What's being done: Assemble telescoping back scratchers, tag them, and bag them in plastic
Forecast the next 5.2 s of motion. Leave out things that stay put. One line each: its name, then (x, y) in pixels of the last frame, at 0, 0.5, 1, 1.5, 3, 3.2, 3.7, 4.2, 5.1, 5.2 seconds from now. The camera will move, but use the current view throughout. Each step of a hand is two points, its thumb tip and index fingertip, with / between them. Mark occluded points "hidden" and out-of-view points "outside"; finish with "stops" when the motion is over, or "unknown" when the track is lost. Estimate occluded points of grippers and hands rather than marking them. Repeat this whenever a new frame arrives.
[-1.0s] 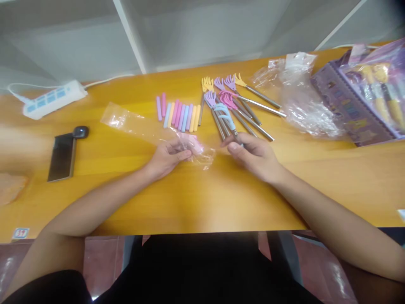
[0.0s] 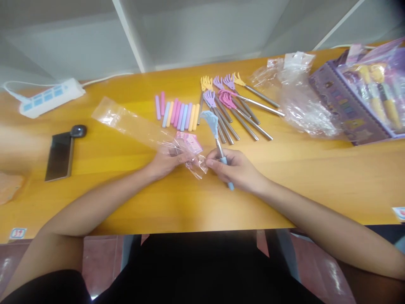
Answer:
blue back scratcher: (220, 149) (221, 151) (218, 153) (218, 154) (174, 152) (170, 153) (171, 146) (174, 133) stops
long clear plastic bag: (151, 135) (154, 138) (149, 135) (136, 135) (138, 143) (145, 141) (156, 134) (167, 128) (171, 128) (170, 127)
left hand: (194, 154)/(192, 159) (182, 138)/(183, 148) (185, 142)/(184, 148) (190, 150)/(190, 151) (193, 157)/(197, 157) (201, 170)/(205, 166) (201, 166)/(202, 167) (202, 168)/(204, 176) (200, 164)/(199, 168) (202, 169)/(201, 169)
right hand: (205, 161)/(208, 165) (223, 156)/(226, 159) (218, 157)/(217, 157) (215, 158)/(214, 158) (213, 168)/(211, 171) (206, 180)/(211, 178) (205, 175)/(207, 172) (200, 173)/(208, 174) (210, 177)/(205, 176) (209, 174)/(205, 175)

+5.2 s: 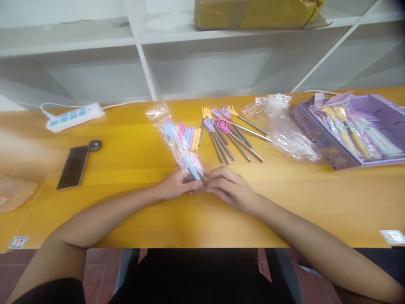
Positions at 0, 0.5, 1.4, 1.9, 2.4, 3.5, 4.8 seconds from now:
blue back scratcher: (183, 153) (185, 154) (183, 161) (186, 160) (190, 160) (204, 206) (204, 227)
long clear plastic bag: (178, 146) (181, 146) (175, 153) (181, 151) (187, 153) (204, 201) (204, 220)
left hand: (204, 184)/(203, 185) (209, 200)/(206, 189) (207, 192)/(200, 195) (208, 200)/(205, 196) (208, 192)/(202, 202) (189, 167)/(184, 163) (192, 167)/(185, 168)
right hand: (210, 189)/(206, 189) (205, 186)/(207, 186) (206, 180)/(210, 174) (202, 193)/(199, 202) (205, 189)/(202, 206) (201, 207)/(205, 205) (198, 160)/(201, 155)

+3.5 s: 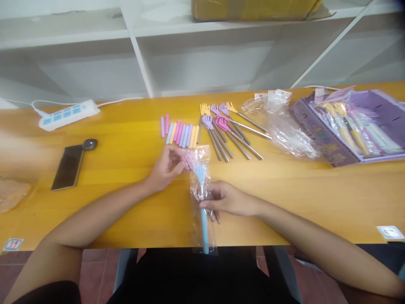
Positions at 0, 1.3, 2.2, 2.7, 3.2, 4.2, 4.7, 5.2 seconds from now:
blue back scratcher: (202, 205) (203, 225) (203, 226) (205, 227) stops
long clear plastic bag: (202, 200) (202, 219) (203, 221) (205, 222) stops
pink paper tag: (189, 159) (195, 156) (229, 147) (212, 160) (211, 157) (204, 166) (205, 167) (203, 173)
left hand: (187, 165)/(182, 161) (190, 166)/(183, 166) (192, 173)/(201, 166) (187, 179)/(206, 164) (188, 175)/(205, 162) (183, 167)/(203, 163) stops
right hand: (200, 207)/(203, 204) (196, 158)/(199, 153) (226, 151)/(224, 152) (218, 162)/(212, 161) (218, 159)/(212, 158) (213, 164)/(211, 164) (215, 164)/(209, 164) (213, 169)/(205, 166)

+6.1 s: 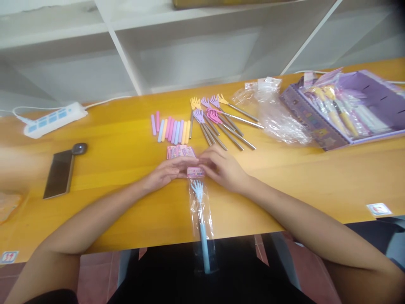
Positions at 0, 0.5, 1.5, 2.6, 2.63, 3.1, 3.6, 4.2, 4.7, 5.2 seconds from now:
blue back scratcher: (202, 223) (201, 224) (200, 226) (200, 225) (200, 225) (200, 226) (201, 227) outside (331, 110) (338, 107)
long clear plastic bag: (202, 218) (201, 219) (199, 222) (200, 221) (200, 221) (199, 222) (200, 223) outside (329, 107) (336, 104)
pink paper tag: (196, 172) (195, 175) (192, 178) (192, 174) (192, 174) (191, 175) (191, 172) (375, 93) (312, 84) (325, 75)
left hand: (182, 171)/(197, 163) (190, 176)/(197, 158) (194, 177)/(195, 175) (191, 177)/(191, 168) (191, 178)/(191, 168) (191, 179)/(194, 167) (183, 171)/(191, 166) (185, 174)/(192, 174) (188, 176)/(193, 177) (186, 179)/(191, 179)
right hand: (202, 166)/(199, 160) (201, 171)/(200, 169) (196, 182)/(200, 175) (198, 177)/(189, 157) (199, 177)/(189, 157) (202, 168)/(204, 175) (198, 218)/(205, 222) outside/(403, 59) (331, 111)/(325, 115) (364, 102)/(353, 98)

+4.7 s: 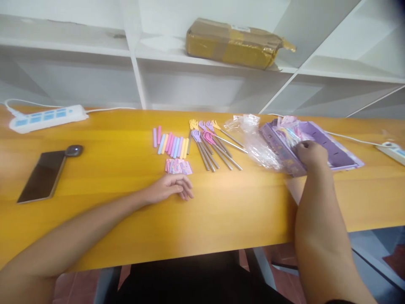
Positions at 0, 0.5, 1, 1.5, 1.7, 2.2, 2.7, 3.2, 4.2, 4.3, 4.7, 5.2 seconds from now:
pink paper tag: (284, 125) (294, 120) stops
purple handle grip: (155, 138) (155, 138) (155, 138) (155, 138) (155, 138) (154, 139) (151, 143) (171, 170) (178, 179) stops
purple-claw metal back scratcher: (202, 150) (202, 150) (202, 150) (202, 150) (202, 150) (202, 150) (205, 148) (216, 152) (225, 170) (225, 169) (226, 170) (223, 173)
left hand: (186, 187)/(190, 189) (184, 191)/(188, 191) (185, 190)/(185, 192) (158, 153)/(163, 150) (151, 143)/(155, 134) (151, 143)/(155, 140) (145, 146)/(146, 139) (174, 172)/(174, 172) (168, 184)/(174, 184) (168, 184)/(173, 184) (169, 182)/(175, 182) (170, 182)/(186, 177)
right hand: (297, 146)/(293, 148) (317, 143)/(310, 139) (238, 146)/(237, 142) (234, 144)/(234, 142) (229, 146)/(228, 147) (207, 162)/(204, 157) (210, 157)/(212, 155) (210, 157)/(211, 161) (216, 164)/(212, 171) (216, 164)/(211, 171) (216, 166)/(210, 171) (213, 171)/(208, 176)

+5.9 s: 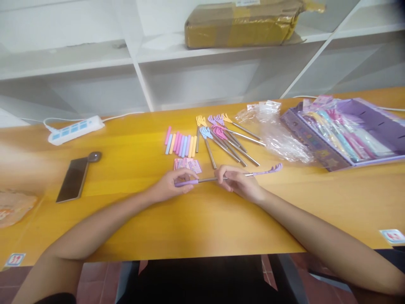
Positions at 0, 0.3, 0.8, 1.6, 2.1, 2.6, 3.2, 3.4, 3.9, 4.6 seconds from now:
purple handle grip: (187, 183) (188, 183) (187, 177) (181, 170) (171, 154) (174, 160) (179, 169) (180, 171) (182, 173) (184, 177)
purple-claw metal back scratcher: (239, 177) (240, 177) (231, 162) (223, 155) (217, 151) (221, 152) (222, 155) (223, 157) (224, 160) (222, 165)
left hand: (193, 187)/(196, 180) (195, 188)/(197, 182) (193, 180)/(194, 176) (183, 171)/(183, 167) (163, 151)/(162, 149) (170, 155)/(168, 162) (171, 159)/(160, 175) (177, 165)/(161, 178) (183, 171)/(164, 183) (185, 176)/(166, 187)
right hand: (223, 173)/(220, 183) (223, 175)/(216, 177) (223, 164)/(226, 163) (247, 141)/(247, 139) (240, 147)/(242, 150) (242, 145)/(242, 151) (241, 145)/(242, 148) (239, 146)/(240, 146) (240, 148)/(240, 151) (230, 155)/(237, 158)

